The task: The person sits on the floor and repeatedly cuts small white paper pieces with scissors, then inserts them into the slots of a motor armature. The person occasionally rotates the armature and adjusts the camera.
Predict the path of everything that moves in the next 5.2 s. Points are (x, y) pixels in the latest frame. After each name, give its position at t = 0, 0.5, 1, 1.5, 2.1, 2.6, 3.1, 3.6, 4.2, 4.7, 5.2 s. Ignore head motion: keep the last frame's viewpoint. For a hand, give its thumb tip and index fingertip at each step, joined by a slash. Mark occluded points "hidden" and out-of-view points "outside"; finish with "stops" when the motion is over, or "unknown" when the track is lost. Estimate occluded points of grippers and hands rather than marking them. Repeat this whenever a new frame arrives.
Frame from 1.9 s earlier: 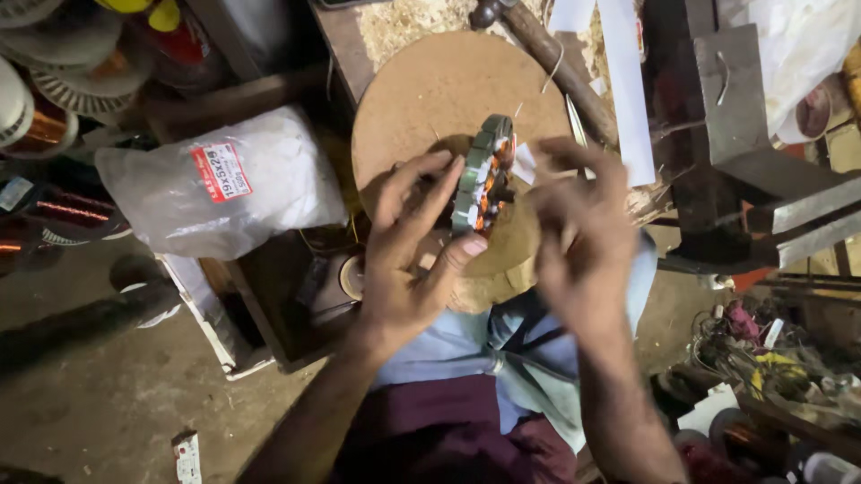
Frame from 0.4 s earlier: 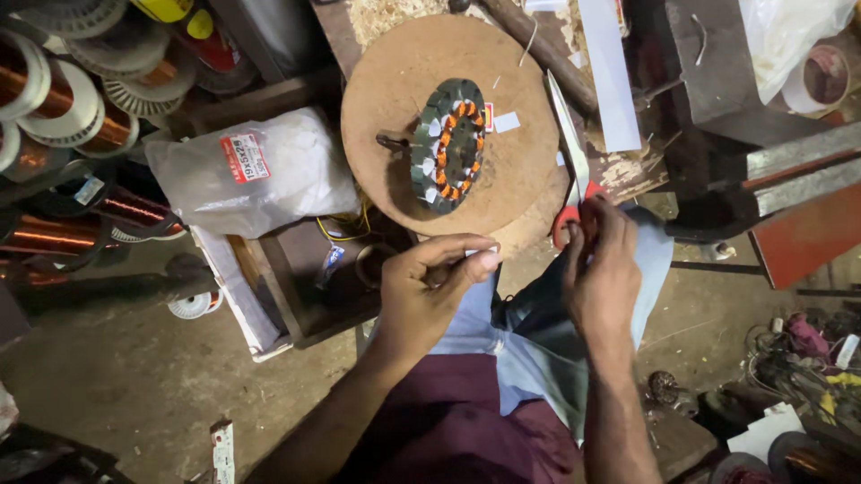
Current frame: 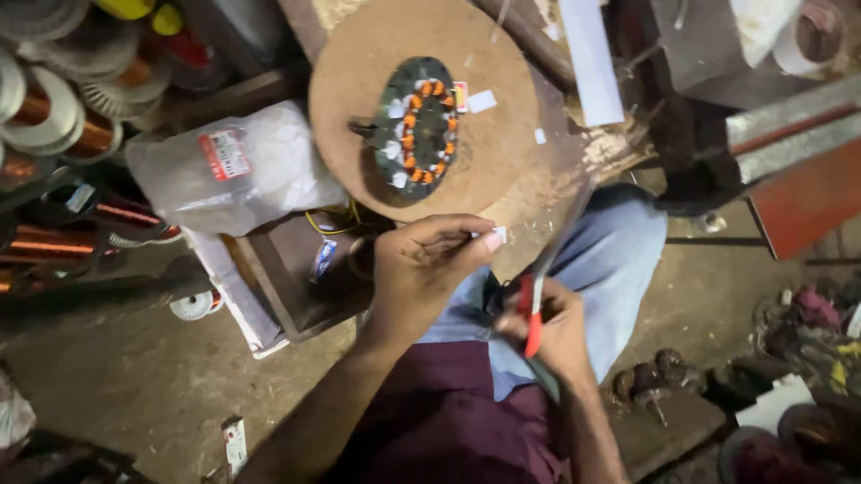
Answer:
green motor armature with copper coils: (417, 130) (417, 130) (417, 130) (417, 130) (417, 130) (417, 130) (400, 132) (398, 134) (395, 120) (407, 124) (416, 128)
red-handled scissors: (542, 269) (502, 288) (534, 234) (518, 109) stops
small white paper piece: (496, 235) (491, 226) (474, 231) (456, 263) (450, 286) (451, 254) (435, 156) hidden hidden (396, 122) (393, 123)
left hand: (492, 242)/(493, 226) (493, 237)/(491, 215) (481, 240)/(486, 210) (436, 271)/(437, 252) (441, 288)/(440, 278) (392, 222)/(397, 204) (386, 188)/(366, 112) (387, 199)/(356, 134) (374, 177)/(349, 112) (375, 176)/(356, 113) (383, 179)/(360, 113)
right hand: (494, 320)/(512, 298) (472, 347)/(494, 316) (510, 296)/(516, 269) (479, 280)/(479, 257) (466, 289)/(459, 277) (462, 271)/(467, 250) (443, 173)/(447, 151) (377, 137)/(373, 109) (370, 115)/(348, 91) (404, 119)/(398, 103) (396, 127)/(389, 107)

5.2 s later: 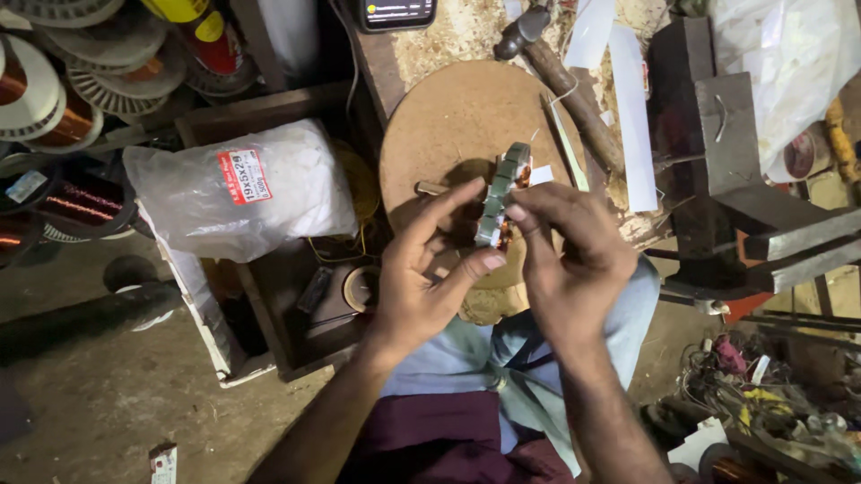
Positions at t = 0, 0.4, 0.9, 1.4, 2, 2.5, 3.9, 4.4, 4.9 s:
red-handled scissors: (573, 164) (573, 164) (573, 164) (573, 164) (573, 164) (586, 211) (530, 358) (526, 357) (599, 279)
small white paper piece: (541, 175) (541, 175) (533, 279) (538, 293) (543, 307) (532, 333) (552, 320) (553, 319) (543, 327)
left hand: (497, 258)/(477, 187) (504, 249)/(490, 186) (493, 307)/(460, 263) (552, 340)/(546, 312) (562, 355)/(555, 327) (542, 347)/(559, 329) (572, 340)/(569, 316) (565, 340)/(565, 317) (559, 345)/(568, 329)
right hand: (518, 209)/(522, 192) (582, 186)/(583, 167) (549, 300)/(542, 274) (556, 309)/(553, 289) (561, 328)/(563, 317) (620, 288)/(630, 261) (517, 433)/(522, 374) (507, 418)/(521, 386) (598, 326)/(610, 300)

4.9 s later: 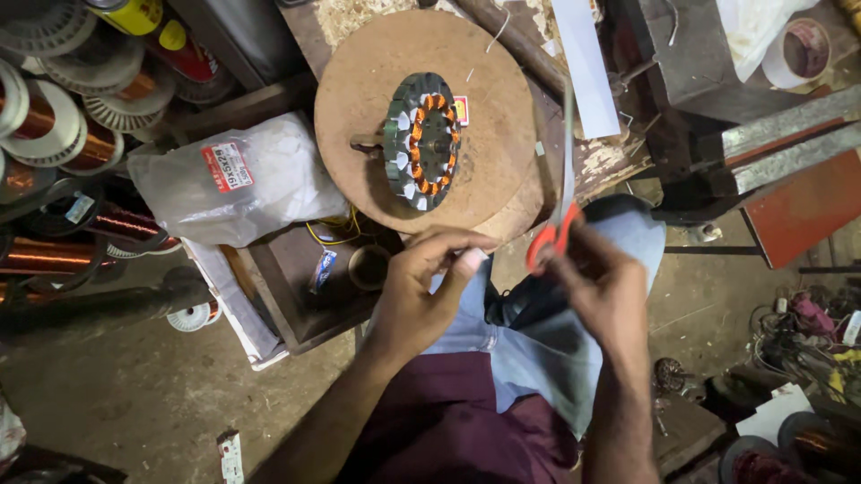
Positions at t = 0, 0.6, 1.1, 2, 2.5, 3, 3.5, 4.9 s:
red-handled scissors: (564, 208) (546, 132) stops
small white paper piece: (482, 253) (488, 277) (454, 283) (439, 188) (373, 133) (373, 123) (373, 114) hidden
left hand: (478, 258)/(491, 243) (474, 282)/(481, 264) (441, 287)/(444, 279) (384, 187)/(351, 114) (388, 206)/(342, 144) (380, 176)/(347, 117) (382, 176)/(351, 114) outside/(480, 475)
right hand: (551, 250)/(563, 222) (505, 287)/(508, 265) (465, 302)/(463, 280) (447, 201)/(454, 183) (386, 148)/(388, 123) (374, 119)/(360, 101) (386, 117)/(383, 96) (545, 284)/(541, 269)

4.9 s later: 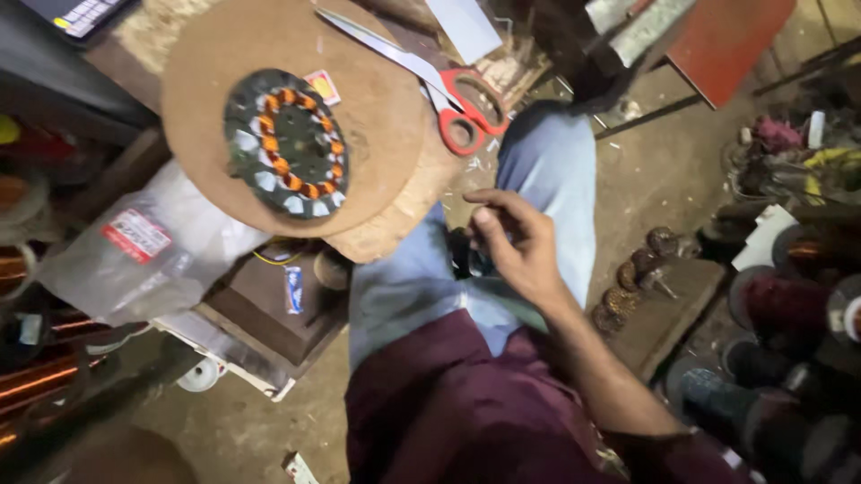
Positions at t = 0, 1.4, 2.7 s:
left hand: outside/(402, 449) (468, 284)/(453, 282) (440, 238)/(443, 254)
right hand: (480, 217)/(472, 203) outside outside

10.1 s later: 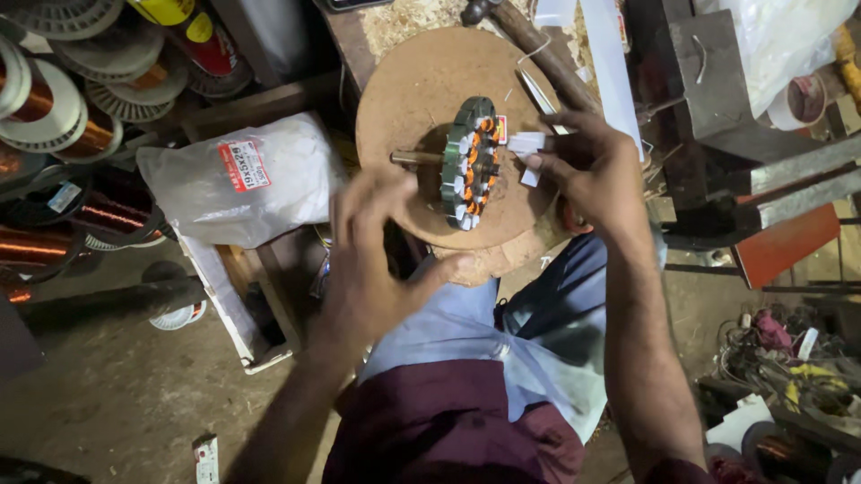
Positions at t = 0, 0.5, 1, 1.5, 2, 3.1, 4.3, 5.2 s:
green motor armature with copper coils: (471, 163) (457, 189) (466, 172) (470, 164) stops
red-handled scissors: (542, 102) (542, 102) (542, 102) (542, 102) (542, 102) (542, 102) (604, 177) (547, 319)
small white paper piece: hidden (552, 167) (556, 188) (523, 274) hidden hidden (515, 281) (541, 270)
left hand: (465, 260)/(404, 184) (450, 252)/(440, 114) (493, 227)/(452, 147) (499, 295)/(491, 258) (481, 286)/(474, 271) (522, 300)/(515, 270) (505, 290)/(503, 272) (535, 279)/(528, 250)
right hand: (533, 160)/(542, 124) (559, 153)/(569, 134) (569, 184)/(580, 148) (544, 269)/(567, 227) (598, 215)/(609, 206) (558, 229)/(568, 217) (600, 218)/(616, 191) (500, 382)/(513, 339)

